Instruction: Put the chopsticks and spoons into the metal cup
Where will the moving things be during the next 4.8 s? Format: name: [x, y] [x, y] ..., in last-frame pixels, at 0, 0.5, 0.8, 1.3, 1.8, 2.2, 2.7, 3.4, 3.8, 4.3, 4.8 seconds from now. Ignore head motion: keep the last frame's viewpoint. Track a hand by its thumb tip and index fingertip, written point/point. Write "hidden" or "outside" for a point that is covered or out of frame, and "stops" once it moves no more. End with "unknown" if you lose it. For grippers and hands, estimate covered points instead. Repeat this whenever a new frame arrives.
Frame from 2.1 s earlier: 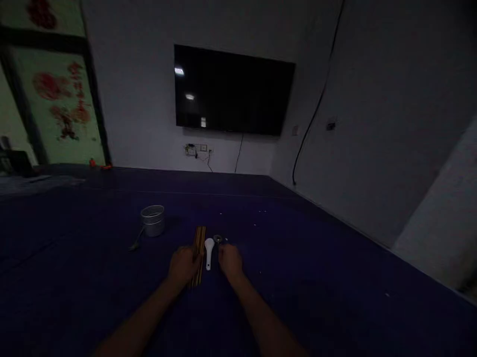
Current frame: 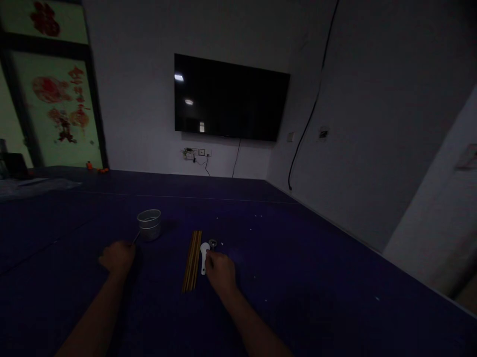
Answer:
long metal spoon: [134, 241] [167, 232] [193, 225] [209, 244] [222, 242] [220, 255] stops
right hand: [209, 257]/[205, 259] [211, 255]/[206, 248] [219, 245]/[218, 230] [221, 244]/[217, 241] [223, 247]/[219, 249] [220, 256]/[217, 261] [218, 259]/[215, 263] stops

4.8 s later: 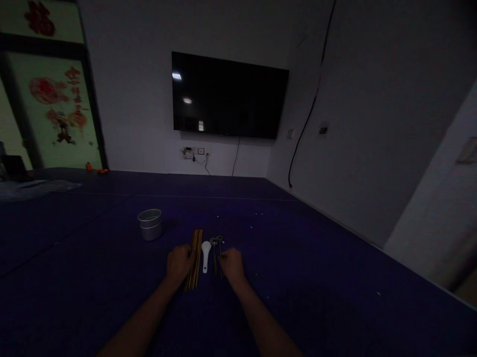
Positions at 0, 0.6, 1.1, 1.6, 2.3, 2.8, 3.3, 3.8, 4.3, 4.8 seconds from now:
metal cup: [150, 224] [150, 224] [149, 223] [194, 226] [242, 231] stops
pair of wooden chopsticks: [194, 246] [194, 246] [194, 246] [194, 246] [194, 246] [194, 246] [194, 246] [194, 246] [194, 246] [188, 259]
left hand: [194, 249]/[191, 257] [179, 234]/[179, 227] [153, 230]/[151, 219] [194, 240]/[197, 236] [195, 245]/[190, 257] [194, 248]/[189, 258] [192, 250]/[188, 257] [193, 253]/[189, 261] stops
right hand: [222, 258]/[218, 263] [221, 248]/[217, 253] [216, 250]/[213, 252] [213, 247]/[225, 225] [234, 242]/[251, 229] unknown

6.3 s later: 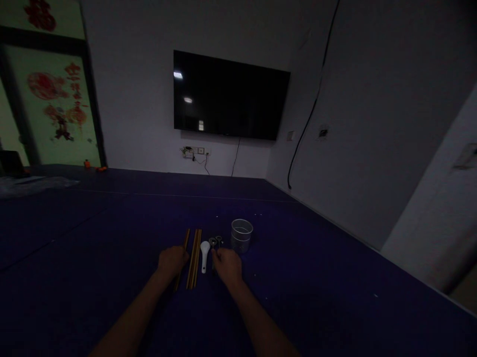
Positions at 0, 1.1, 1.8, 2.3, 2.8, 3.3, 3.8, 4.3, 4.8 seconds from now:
pair of wooden chopsticks: [183, 258] [220, 240] [266, 224] [258, 222] stops
left hand: [186, 254]/[182, 258] [209, 257]/[206, 257] [192, 241]/[191, 248] [191, 241]/[190, 248] [191, 242]/[190, 248] [193, 250]/[189, 258] stops
right hand: [214, 252]/[216, 262] [217, 242]/[211, 250] [260, 224]/[255, 230] [252, 224]/[250, 228] [264, 230]/[258, 226] [213, 251]/[216, 261] stops

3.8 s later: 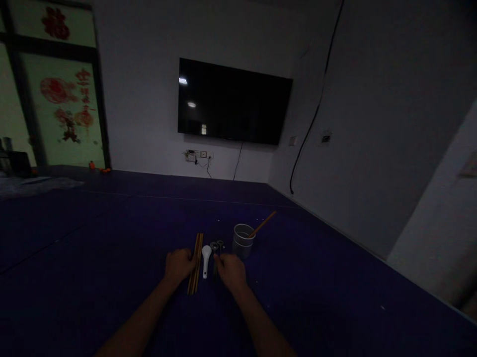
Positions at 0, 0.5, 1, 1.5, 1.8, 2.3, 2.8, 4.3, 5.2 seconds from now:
pair of wooden chopsticks: [194, 263] [194, 263] [194, 263] [192, 263] [190, 263] [188, 262] [188, 262] [200, 252] [273, 235]
right hand: [216, 256]/[219, 266] [216, 256]/[219, 267] [216, 256]/[218, 266] [216, 256]/[218, 266] [216, 256]/[219, 266] [216, 256]/[218, 266] [216, 256]/[218, 266] [215, 247]/[211, 257] [265, 236]/[260, 233]

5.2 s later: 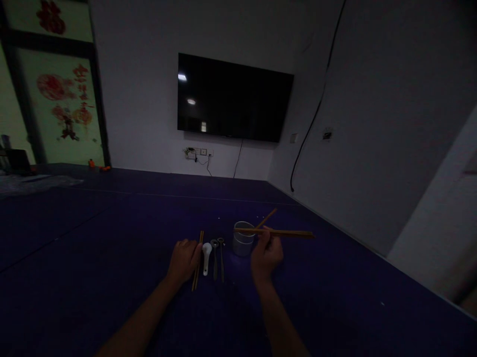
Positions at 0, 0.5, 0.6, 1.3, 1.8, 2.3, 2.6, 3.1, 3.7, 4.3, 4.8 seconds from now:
pair of wooden chopsticks: [273, 232] [265, 224] [264, 224] [264, 222] [263, 222] [262, 222] [261, 221] [256, 219] stops
left hand: [201, 245]/[199, 253] [197, 243]/[195, 252] [197, 243]/[195, 253] [198, 244]/[195, 253] [198, 244]/[195, 253] [198, 244]/[195, 254] [198, 244]/[195, 253] [198, 245]/[195, 253] [200, 251]/[194, 259] [202, 259]/[196, 264] [202, 261]/[196, 269]
right hand: [265, 233]/[260, 230] [261, 227]/[255, 231] [258, 227]/[254, 233] [253, 229]/[251, 235] [250, 231]/[259, 232] [235, 237]/[253, 229] [237, 239]/[251, 228] [236, 241]/[248, 229] [235, 241]/[250, 226] [218, 248]/[219, 259] [216, 249]/[216, 260]

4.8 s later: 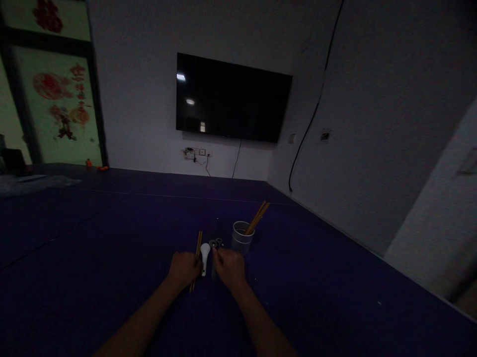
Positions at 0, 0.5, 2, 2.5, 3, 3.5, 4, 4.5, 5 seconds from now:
pair of wooden chopsticks: [196, 261] [195, 260] [191, 255] [190, 254] [184, 257] [184, 254] [183, 252] [214, 247] [249, 240]
left hand: [200, 262]/[195, 269] [199, 263]/[194, 269] [194, 259]/[190, 266] [198, 255]/[185, 254] [189, 256]/[182, 254] [186, 256]/[181, 257] [185, 254]/[181, 257] [205, 257]/[204, 260] [205, 255]/[203, 256]
right hand: [214, 250]/[215, 261] [214, 250]/[214, 262] [213, 248]/[210, 255] [214, 249]/[211, 256] [213, 249]/[211, 256] [213, 249]/[212, 257] [213, 250]/[211, 257] [210, 248]/[207, 248] [245, 239]/[237, 244]

